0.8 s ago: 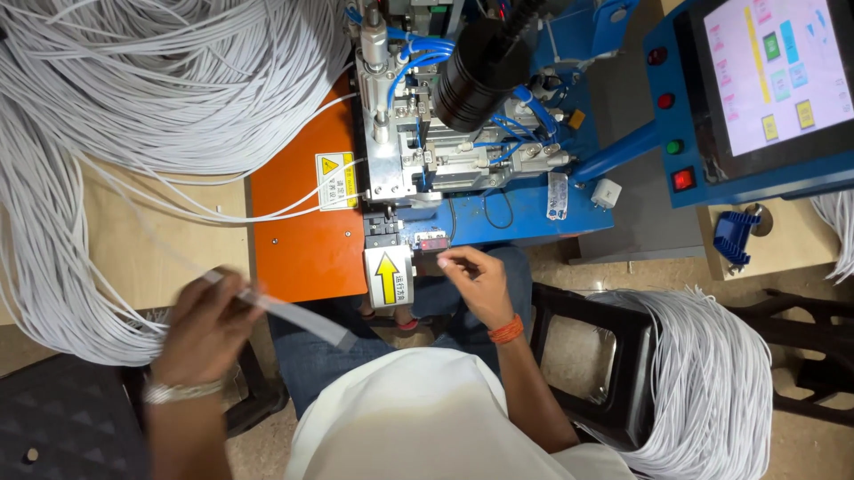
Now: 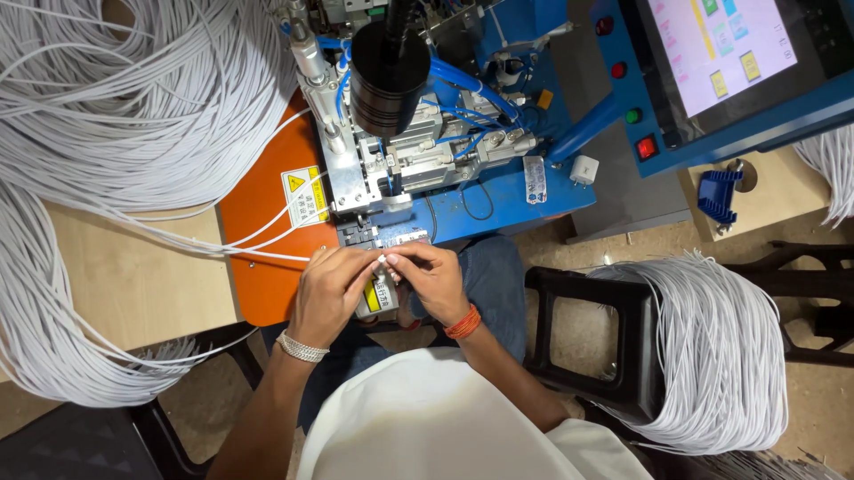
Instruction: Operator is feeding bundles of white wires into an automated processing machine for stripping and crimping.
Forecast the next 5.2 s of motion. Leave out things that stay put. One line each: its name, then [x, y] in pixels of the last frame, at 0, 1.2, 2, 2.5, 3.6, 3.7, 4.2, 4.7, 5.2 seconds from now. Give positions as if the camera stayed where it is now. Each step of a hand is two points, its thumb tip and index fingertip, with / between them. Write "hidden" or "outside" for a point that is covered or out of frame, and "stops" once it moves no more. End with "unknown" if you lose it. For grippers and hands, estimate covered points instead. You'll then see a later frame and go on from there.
single white cable: [267, 255] [277, 246] [258, 250] [246, 254] [242, 274] [243, 273] [229, 276] [222, 277] [216, 279]
left hand: [376, 268]/[377, 253] [380, 254]/[377, 241] [374, 253]/[371, 241] [366, 247]/[363, 238] [359, 254]/[368, 234] [358, 254]/[368, 234] [334, 258]/[341, 241] [333, 257]/[341, 242] [322, 254]/[325, 244]
right hand: [391, 260]/[383, 253] [392, 247]/[386, 241] [389, 238]/[381, 238] [381, 243]/[382, 234] [385, 235]/[384, 232] [386, 235]/[384, 233] [381, 232]/[382, 225] [382, 227]/[383, 222] [395, 228]/[396, 227]

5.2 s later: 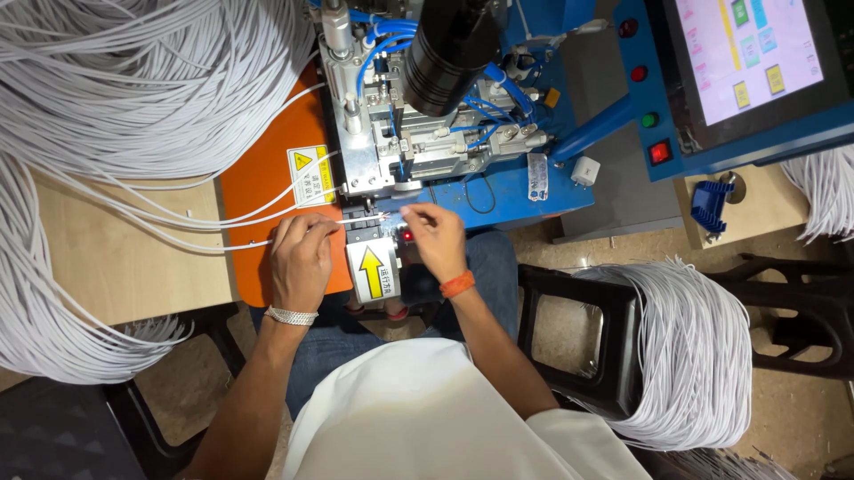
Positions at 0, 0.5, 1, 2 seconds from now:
left hand: [329, 234]/[334, 224] [251, 247]/[257, 239] [115, 284]/[92, 294] [104, 325]/[84, 346]
right hand: [403, 214]/[404, 213] [448, 218]/[445, 216] [444, 219]/[442, 217] [450, 226]/[447, 223]

